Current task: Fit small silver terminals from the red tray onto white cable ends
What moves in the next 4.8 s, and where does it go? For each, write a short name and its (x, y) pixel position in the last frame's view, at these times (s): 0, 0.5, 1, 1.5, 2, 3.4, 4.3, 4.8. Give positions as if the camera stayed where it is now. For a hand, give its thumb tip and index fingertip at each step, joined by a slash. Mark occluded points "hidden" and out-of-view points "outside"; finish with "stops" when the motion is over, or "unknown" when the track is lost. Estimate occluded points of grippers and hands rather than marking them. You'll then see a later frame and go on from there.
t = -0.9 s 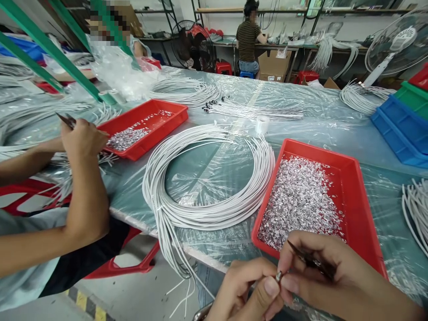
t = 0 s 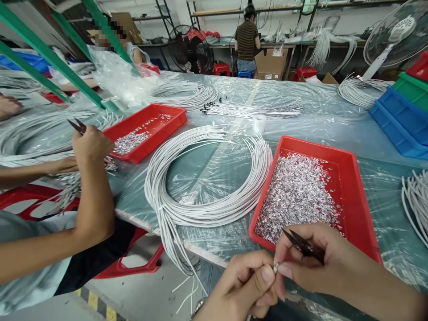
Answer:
small dark thread snips: (303, 245) (307, 253) (307, 259) (302, 254) (302, 252) (335, 204) hidden hidden
left hand: (278, 265)/(277, 296) (277, 276)/(274, 276) (271, 268)/(283, 288) (255, 261)/(271, 295) (260, 259)/(273, 292) (288, 264)/(293, 282) (263, 298)/(262, 316) (227, 277)/(231, 284)
right hand: (278, 271)/(282, 269) (280, 269)/(284, 273) (276, 274)/(281, 280) (276, 267)/(279, 272) (273, 261)/(278, 276) (310, 199)/(317, 209) unknown

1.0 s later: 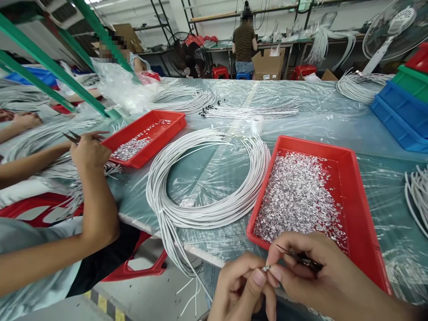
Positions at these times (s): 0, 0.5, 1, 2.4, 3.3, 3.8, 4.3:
small dark thread snips: (300, 259) (295, 254) (295, 252) (331, 202) hidden hidden (389, 192)
left hand: (264, 268)/(277, 288) (250, 261)/(266, 295) (255, 260)/(268, 292) (282, 264)/(289, 282) (260, 298)/(260, 317) (228, 278)/(232, 285) (206, 234)/(216, 227)
right hand: (269, 274)/(274, 280) (270, 267)/(273, 272) (266, 261)/(272, 276) (306, 198)/(313, 208) unknown

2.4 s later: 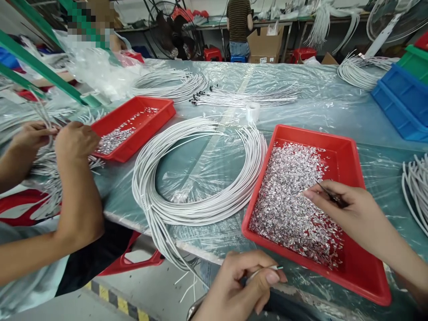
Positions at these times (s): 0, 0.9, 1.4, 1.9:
small dark thread snips: (332, 197) hidden hidden (387, 183)
left hand: (279, 267)/(286, 282) (255, 297)/(255, 314) (223, 274)/(227, 279) (199, 232)/(210, 223)

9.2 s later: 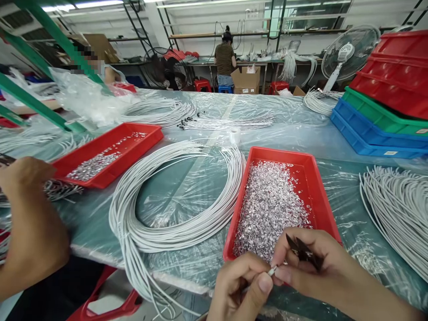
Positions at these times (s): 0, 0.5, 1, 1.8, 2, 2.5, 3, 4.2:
small dark thread snips: (303, 251) (303, 245) (300, 240) (298, 242) (297, 242) (291, 241) stops
single white cable: (272, 271) (273, 267) (268, 255) (263, 257) (265, 254) (263, 255) (265, 255) (277, 301)
right hand: (269, 273)/(279, 271) (270, 271)/(281, 270) (272, 254)/(278, 258) (271, 254)/(277, 259) (270, 254)/(276, 259) (265, 254)/(271, 258) (268, 253)/(274, 261) (268, 259)/(274, 269)

